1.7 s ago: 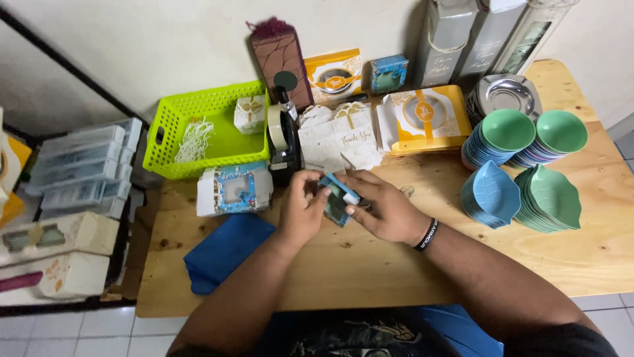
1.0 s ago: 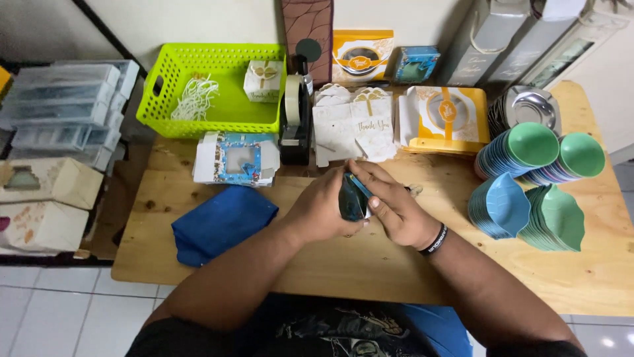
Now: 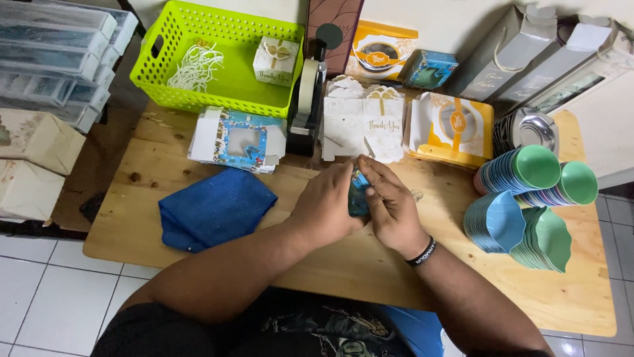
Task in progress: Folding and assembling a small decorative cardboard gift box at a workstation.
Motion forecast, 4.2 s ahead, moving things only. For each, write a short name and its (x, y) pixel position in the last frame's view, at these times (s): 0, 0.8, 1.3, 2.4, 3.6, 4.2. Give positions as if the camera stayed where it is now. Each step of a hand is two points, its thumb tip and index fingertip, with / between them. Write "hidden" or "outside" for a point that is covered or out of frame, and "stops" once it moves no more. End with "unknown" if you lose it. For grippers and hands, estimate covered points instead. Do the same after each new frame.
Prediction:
left hand: (358, 212)/(356, 162) (365, 217)/(366, 171) (369, 223)/(373, 179) (370, 231)/(364, 187) (370, 219)/(359, 180) (372, 225)/(359, 163)
right hand: (370, 187)/(361, 162) (382, 181)/(367, 159) (380, 180)/(367, 162) (370, 184)/(360, 166) (365, 199)/(367, 179) (367, 201)/(359, 168)

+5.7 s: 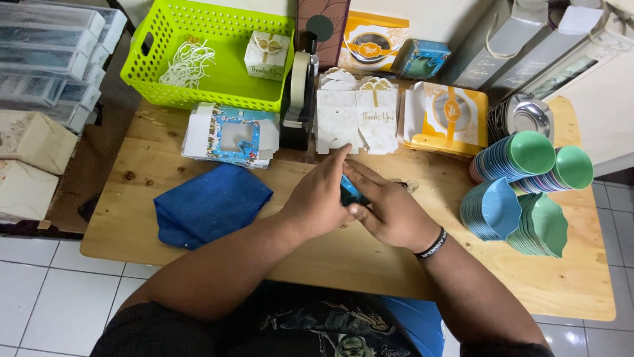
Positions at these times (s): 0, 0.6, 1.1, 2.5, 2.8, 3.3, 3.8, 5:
small blue windowed gift box: (351, 190) (354, 192) (358, 203) (348, 193) (350, 196) (350, 194) (352, 201) (353, 186)
left hand: (355, 209)/(348, 144) (353, 177)/(359, 150) (359, 189)/(363, 156) (351, 175)/(350, 155) (346, 169)/(348, 161) (343, 168)/(345, 164) (352, 178)/(353, 173) (363, 192)/(364, 157)
right hand: (348, 200)/(336, 164) (366, 171)/(354, 159) (366, 181)/(364, 175) (361, 184)/(352, 163) (363, 174)/(358, 164) (358, 177)/(354, 169) (356, 183)/(362, 183) (368, 173)/(372, 166)

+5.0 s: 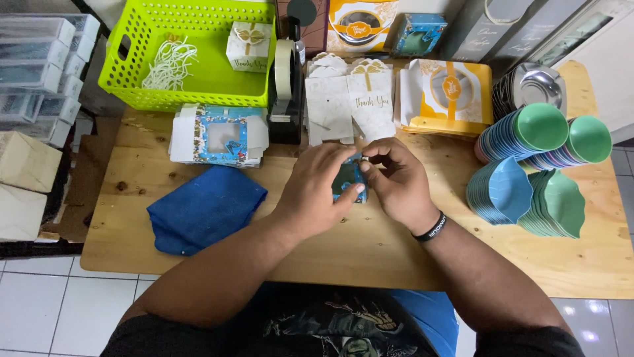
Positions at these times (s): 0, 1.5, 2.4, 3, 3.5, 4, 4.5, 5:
small blue windowed gift box: (349, 179) (346, 184) (343, 181) (349, 186) (346, 179) (361, 180) (357, 181) (356, 179)
left hand: (359, 185)/(356, 148) (354, 213)/(346, 157) (354, 208)/(343, 147) (359, 216)/(351, 140) (349, 187)/(346, 140) (357, 186)/(358, 162) (339, 174)/(342, 155) (338, 162)/(346, 139)
right hand: (364, 164)/(367, 156) (355, 180)/(358, 160) (350, 186)/(340, 155) (350, 174)/(348, 150) (361, 174)/(365, 153) (363, 184)/(366, 170) (367, 186)/(361, 167) (381, 154)/(376, 148)

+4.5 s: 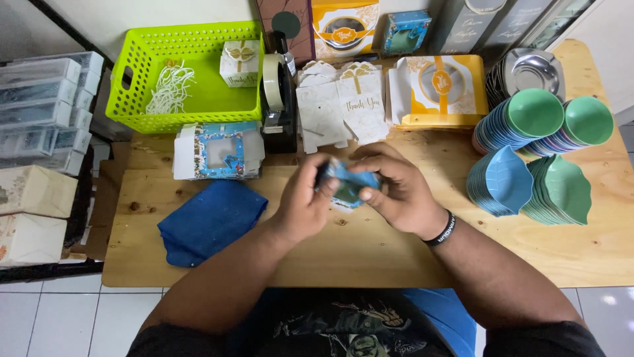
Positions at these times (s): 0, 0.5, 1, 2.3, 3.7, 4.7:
small blue windowed gift box: (348, 184) (349, 183) (340, 155) (347, 174) (349, 172) (348, 186)
left hand: (332, 179)/(334, 160) (330, 167)/(336, 145) (334, 168)/(324, 151) (337, 176)/(339, 160) (334, 172)/(319, 137) (341, 176)/(344, 173)
right hand: (355, 189)/(350, 171) (372, 156)/(367, 151) (389, 147)/(370, 146) (359, 170)/(359, 155) (358, 166)/(358, 154) (349, 184)/(351, 177)

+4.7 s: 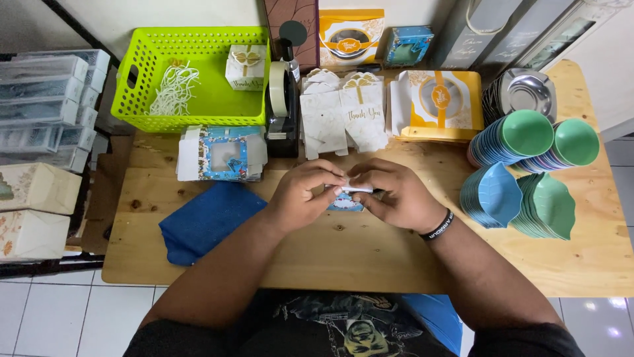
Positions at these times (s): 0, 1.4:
small blue windowed gift box: (349, 195) (349, 178)
left hand: (343, 185)/(345, 183) (343, 184)/(338, 159)
right hand: (350, 194)/(352, 187) (361, 181)/(360, 157)

